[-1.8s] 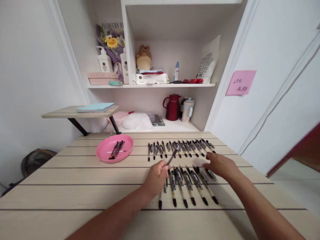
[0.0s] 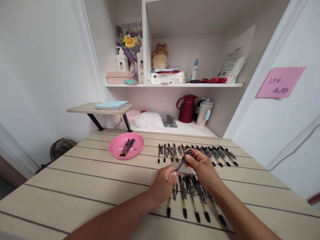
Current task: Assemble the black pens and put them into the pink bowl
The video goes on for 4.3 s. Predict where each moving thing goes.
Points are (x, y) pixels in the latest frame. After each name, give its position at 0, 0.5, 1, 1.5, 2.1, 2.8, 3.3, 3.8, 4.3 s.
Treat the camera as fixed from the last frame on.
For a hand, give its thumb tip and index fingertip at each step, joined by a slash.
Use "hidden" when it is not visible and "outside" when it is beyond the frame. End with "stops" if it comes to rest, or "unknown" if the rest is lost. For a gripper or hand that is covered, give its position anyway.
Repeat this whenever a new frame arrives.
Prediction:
black pen (first): (178, 167) (177, 155) (132, 144) hidden hidden hidden hidden hidden hidden
clear and black pen cap (first): (186, 156) (183, 148) (134, 142) hidden hidden hidden hidden hidden hidden
black pen (second): (224, 202) (224, 202) (224, 202) (224, 202) (225, 193) (175, 180) (186, 183) stops
small metal pen tip (first): hidden hidden hidden hidden hidden hidden (208, 166) (198, 167) (196, 170)
left hand: (177, 174)/(180, 179) (171, 163)/(173, 165) (136, 148)/(133, 149) (168, 180)/(171, 179) (191, 194)/(194, 194) (179, 175)/(180, 180) (188, 191)/(190, 197) stops
right hand: (186, 156)/(185, 153) (194, 152)/(189, 149) (198, 151)/(194, 152) (226, 184)/(233, 192) (231, 202)/(232, 202) (226, 192)/(229, 189) (212, 168)/(210, 164) (200, 165)/(198, 159) (196, 170)/(195, 161)

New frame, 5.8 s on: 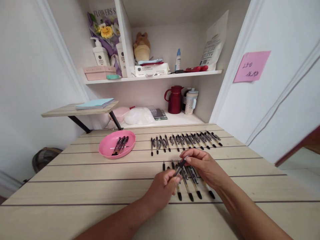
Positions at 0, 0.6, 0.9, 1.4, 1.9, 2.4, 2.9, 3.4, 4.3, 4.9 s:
black pen (second): (178, 171) (177, 171) (177, 171) (176, 169) (176, 170) (176, 170) (175, 170) (171, 161) (120, 144) hidden
clear and black pen cap (second): (208, 166) (208, 166) (208, 166) (208, 166) (196, 144) (191, 149) (182, 159) (175, 150) (122, 140) hidden
left hand: (179, 179)/(182, 183) (178, 177)/(181, 182) (178, 178)/(181, 183) (176, 177)/(179, 181) (176, 177)/(180, 182) (176, 177)/(180, 183) (176, 177)/(178, 184) (170, 170)/(174, 174) (122, 146)/(119, 150) (159, 170)/(161, 170)
right hand: (186, 159)/(184, 157) (192, 151)/(186, 150) (188, 159)/(185, 156) (206, 160)/(205, 157) (196, 144)/(193, 143) (191, 149)/(188, 146) (181, 161)/(179, 157) (186, 157)/(182, 150) (199, 149)/(197, 149) (204, 168)/(206, 169)

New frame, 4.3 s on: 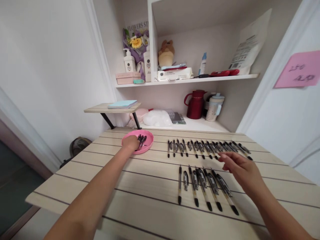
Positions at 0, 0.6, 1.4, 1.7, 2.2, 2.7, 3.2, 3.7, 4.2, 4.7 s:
black pen (third): (225, 193) (225, 193) (203, 176) (189, 173) (194, 178) (202, 179) (202, 178) (200, 177) stops
small metal pen tip (second): hidden hidden hidden hidden hidden (225, 164) (215, 164) (212, 165) (212, 164) (212, 161)
left hand: (142, 142)/(139, 146) (177, 170)/(179, 171) (207, 170)/(208, 176) (192, 166)/(194, 173) (198, 181)/(201, 188) (202, 187)/(206, 196) (202, 187)/(205, 194) (201, 184)/(202, 193) (201, 184)/(205, 192) (201, 183)/(205, 191)
right hand: (222, 157)/(219, 156) (227, 179)/(229, 181) (223, 185)/(228, 189) (232, 190)/(230, 182) (240, 197)/(237, 194) (231, 161)/(237, 160) (218, 161)/(222, 159) (214, 161)/(219, 158) (213, 162)/(209, 161) (214, 162)/(208, 159)

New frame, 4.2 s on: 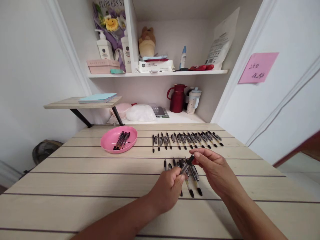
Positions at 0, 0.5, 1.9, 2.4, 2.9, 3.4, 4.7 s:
black pen (third): (183, 169) (183, 168) (183, 169) (183, 167) (183, 168) (183, 168) (125, 135)
clear and black pen cap (third): (207, 171) (207, 171) (207, 171) (207, 171) (200, 147) (195, 151) (128, 130)
left hand: (184, 176)/(187, 183) (184, 176)/(188, 182) (184, 176)/(186, 183) (183, 175)/(186, 182) (183, 176)/(187, 183) (183, 176)/(186, 182) (126, 139)/(125, 143)
right hand: (194, 154)/(191, 152) (195, 154)/(190, 151) (193, 155)/(191, 154) (202, 155)/(205, 158) (204, 144)/(203, 141) (195, 150)/(194, 147) (204, 141)/(199, 143)

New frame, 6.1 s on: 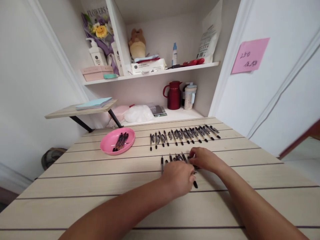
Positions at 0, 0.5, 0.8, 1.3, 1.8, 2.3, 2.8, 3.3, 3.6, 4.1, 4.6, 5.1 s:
black pen (fourth): (194, 180) (190, 170) (187, 165) (184, 157) (168, 155) (169, 155) stops
small metal pen tip (third): hidden hidden hidden hidden (184, 135) (180, 140) (179, 143) (180, 143) stops
left hand: (193, 177)/(192, 178) (197, 176)/(195, 175) (194, 174)/(195, 173) (184, 160)/(183, 152) (168, 161)/(172, 160) (166, 162)/(171, 163) stops
right hand: (193, 161)/(191, 159) (201, 152)/(200, 154) (207, 161)/(207, 165) (207, 169)/(208, 171) (187, 134)/(187, 133) (181, 139)/(181, 137) (179, 142)/(178, 139) (181, 140)/(179, 142) (181, 140)/(179, 142) (179, 143)/(181, 146) (181, 141)/(180, 144) (187, 136)/(187, 142)

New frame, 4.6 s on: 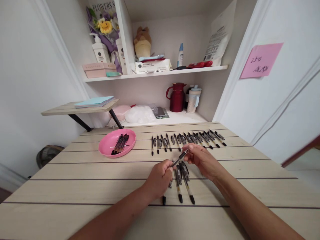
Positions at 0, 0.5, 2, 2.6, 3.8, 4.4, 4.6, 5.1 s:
clear and black pen cap (fourth): (203, 168) (203, 168) (184, 156) (182, 158) hidden hidden hidden hidden
right hand: (187, 148)/(185, 151) (193, 144)/(192, 150) (187, 149)/(186, 148) (184, 152)/(185, 150) (192, 146)/(187, 148) (184, 164)/(189, 167) (183, 165)/(188, 165) (188, 166)/(187, 164)

